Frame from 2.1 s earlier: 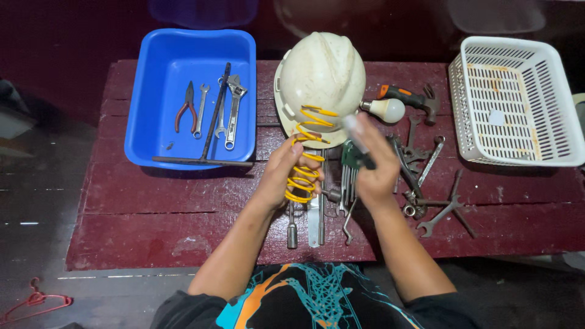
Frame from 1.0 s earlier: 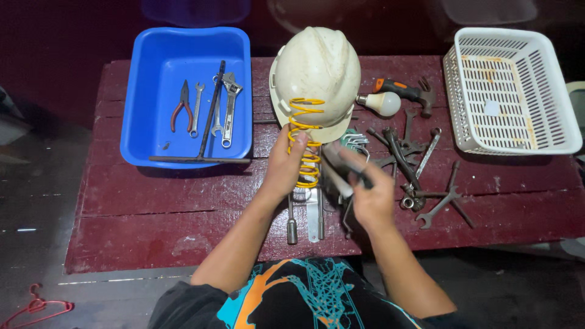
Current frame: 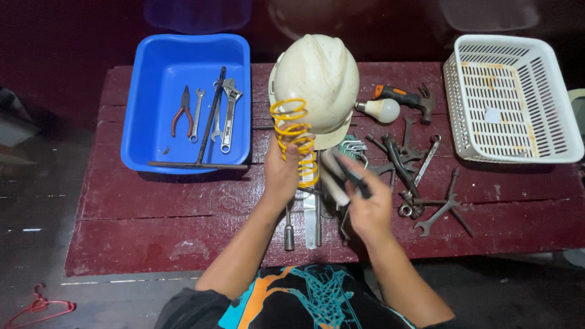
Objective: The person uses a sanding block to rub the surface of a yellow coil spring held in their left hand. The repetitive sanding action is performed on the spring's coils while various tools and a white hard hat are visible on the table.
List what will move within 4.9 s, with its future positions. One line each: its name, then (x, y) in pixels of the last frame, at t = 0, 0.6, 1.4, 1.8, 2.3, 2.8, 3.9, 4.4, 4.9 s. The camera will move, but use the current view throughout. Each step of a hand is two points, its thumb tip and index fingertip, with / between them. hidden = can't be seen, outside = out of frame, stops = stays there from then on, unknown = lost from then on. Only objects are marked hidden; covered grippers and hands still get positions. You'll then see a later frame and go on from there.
yellow coil spring: (297, 143) (310, 146) (329, 154) (317, 146) (301, 145) (311, 147) (304, 148) (319, 157) (316, 155)
black and white sanding pad: (343, 175) (363, 159) (357, 155) (347, 157) (319, 171) (327, 161) (316, 158) (344, 142) (367, 152)
left hand: (292, 144)/(298, 124) (302, 142)/(307, 128) (331, 156)/(318, 139) (318, 144)/(307, 125) (292, 138)/(299, 126) (305, 138)/(311, 126) (298, 136)/(308, 121) (314, 151)/(323, 134) (303, 146)/(312, 134)
right hand: (342, 180)/(340, 158) (362, 164)/(365, 139) (353, 153)/(354, 136) (351, 162)/(354, 137) (331, 185)/(314, 158) (332, 169)/(326, 144) (330, 175)/(312, 146) (345, 155)/(342, 122) (370, 166)/(366, 138)

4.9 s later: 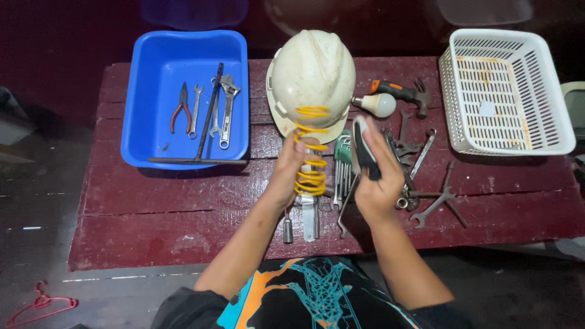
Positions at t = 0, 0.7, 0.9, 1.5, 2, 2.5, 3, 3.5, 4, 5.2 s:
yellow coil spring: (312, 151) (317, 155) (320, 154) (331, 155) (327, 157) (322, 153) (309, 144) (305, 134) (299, 135) (301, 146)
black and white sanding pad: (363, 147) (368, 154) (339, 156) (355, 148) (370, 136) (376, 144) (352, 163) (311, 184) (315, 167) (319, 153)
left hand: (299, 142)/(308, 131) (309, 145)/(312, 132) (319, 144)/(319, 131) (330, 155)/(325, 127) (318, 150)/(325, 137) (315, 148)/(316, 128) (301, 136)/(302, 118) (273, 124)/(302, 113) (279, 126)/(299, 113) (289, 135)/(296, 120)
right hand: (365, 161)/(361, 134) (371, 164)/(373, 139) (339, 171)/(339, 141) (354, 160)/(355, 126) (369, 147)/(376, 115) (373, 153)/(379, 124) (355, 174)/(343, 148) (334, 204)/(298, 182) (334, 186)/(309, 158) (331, 168)/(315, 140)

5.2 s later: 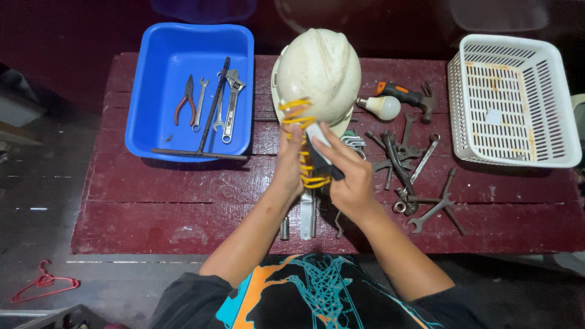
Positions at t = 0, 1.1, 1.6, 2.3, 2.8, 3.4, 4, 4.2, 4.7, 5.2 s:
yellow coil spring: (303, 143) (308, 142) (309, 130) (322, 149) (317, 140) (307, 146) (303, 140) (323, 148) (313, 142) (296, 137)
black and white sanding pad: (321, 152) (342, 144) (345, 171) (338, 130) (345, 169) (373, 145) (350, 174) (362, 126) (351, 174) (331, 182)
left hand: (292, 132)/(300, 117) (301, 121)/(300, 99) (305, 123)/(309, 105) (318, 131)/(314, 101) (295, 122)/(310, 105) (294, 139)/(297, 105) (296, 133)/(289, 93) (312, 138)/(317, 100) (301, 132)/(299, 95) (283, 128)/(272, 92)
right hand: (333, 167)/(317, 138) (349, 163)/(338, 127) (343, 177)/(342, 151) (352, 159)/(335, 114) (352, 186)/(337, 151) (369, 161)/(369, 127) (364, 187)/(335, 154) (369, 155)/(357, 109) (374, 193)/(341, 164) (345, 193)/(325, 166)

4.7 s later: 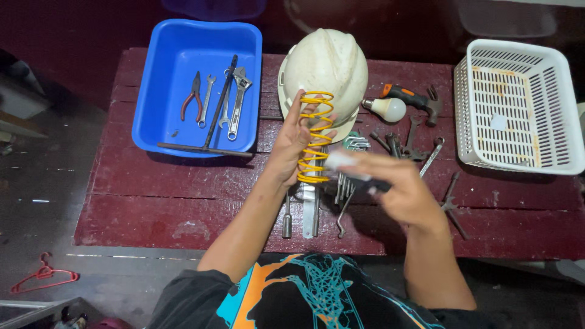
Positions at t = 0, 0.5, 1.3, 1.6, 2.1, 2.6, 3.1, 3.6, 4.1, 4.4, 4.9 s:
yellow coil spring: (315, 137) (298, 131) (310, 127) (318, 121) (321, 131) (324, 131) (337, 134) (336, 134) (328, 134) (327, 134) (327, 143)
black and white sanding pad: (353, 170) (333, 178) (340, 166) (335, 167) (347, 163) (353, 164) (360, 149) (369, 135) (388, 133) (338, 150) (341, 138)
left hand: (304, 127)/(303, 89) (286, 122)/(276, 87) (296, 123)/(281, 81) (312, 125)/(302, 90) (323, 137)/(306, 95) (332, 144)/(309, 101) (345, 155)/(325, 106) (342, 159)/(324, 122) (328, 141)/(318, 117) (325, 139)/(323, 125) (324, 141)/(330, 130)
right hand: (376, 189)/(343, 160) (347, 189)/(327, 162) (339, 172)/(339, 144) (342, 177)/(333, 152) (341, 173)/(345, 143) (355, 171)/(359, 144) (360, 151)/(364, 126) (369, 140)/(370, 116) (386, 138)/(407, 109) (339, 160)/(342, 131) (347, 161)/(340, 130)

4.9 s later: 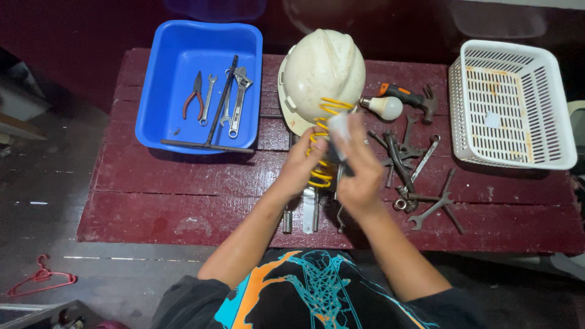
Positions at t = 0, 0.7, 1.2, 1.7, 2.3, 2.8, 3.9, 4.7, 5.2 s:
yellow coil spring: (326, 143) (310, 133) (323, 138) (326, 146) (330, 152) (325, 149) (315, 142) (328, 151) (315, 143)
black and white sanding pad: (340, 137) (327, 158) (338, 149) (354, 133) (356, 136) (386, 132) (352, 162) (363, 133) (367, 142)
left hand: (324, 141)/(329, 130) (303, 123)/(313, 116) (329, 144)/(328, 127) (327, 141)/(332, 132) (329, 144)/(338, 133) (322, 140)/(332, 133) (308, 133)/(313, 125) (319, 140)/(334, 130) (301, 129)/(316, 123)
right hand: (346, 160)/(339, 129) (339, 177)/(323, 146) (347, 166)/(335, 135) (363, 156)/(357, 116) (358, 157)/(352, 121) (383, 143)/(391, 114) (361, 180)/(346, 151) (369, 151)/(365, 116) (367, 166)/(360, 130)

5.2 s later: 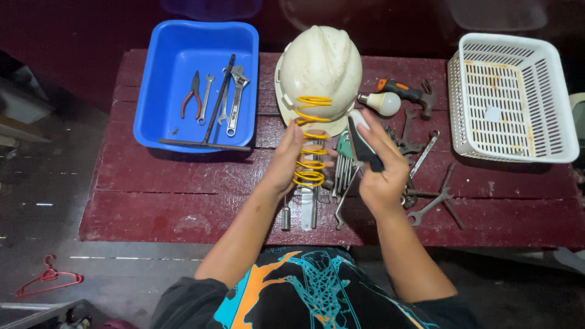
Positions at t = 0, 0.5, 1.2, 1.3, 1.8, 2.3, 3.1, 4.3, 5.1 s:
yellow coil spring: (312, 142) (308, 134) (307, 134) (318, 134) (311, 137) (311, 145) (315, 148) (321, 129) (323, 126)
black and white sanding pad: (363, 140) (343, 164) (361, 156) (365, 145) (330, 176) (326, 163) (347, 155) (365, 144) (371, 131)
left hand: (297, 128)/(313, 122) (291, 119)/(307, 112) (292, 118)/(309, 110) (299, 123)/(322, 124) (301, 127)/(311, 118) (308, 133)/(299, 104) (303, 136)/(304, 112) (333, 147)/(312, 98) (324, 140)/(311, 99)
right hand: (364, 164)/(356, 128) (359, 183)/(334, 154) (365, 169)/(358, 139) (363, 157)/(367, 124) (348, 189)/(327, 163) (342, 180)/(321, 153) (362, 170)/(343, 141) (372, 142)/(372, 117) (377, 132)/(375, 112)

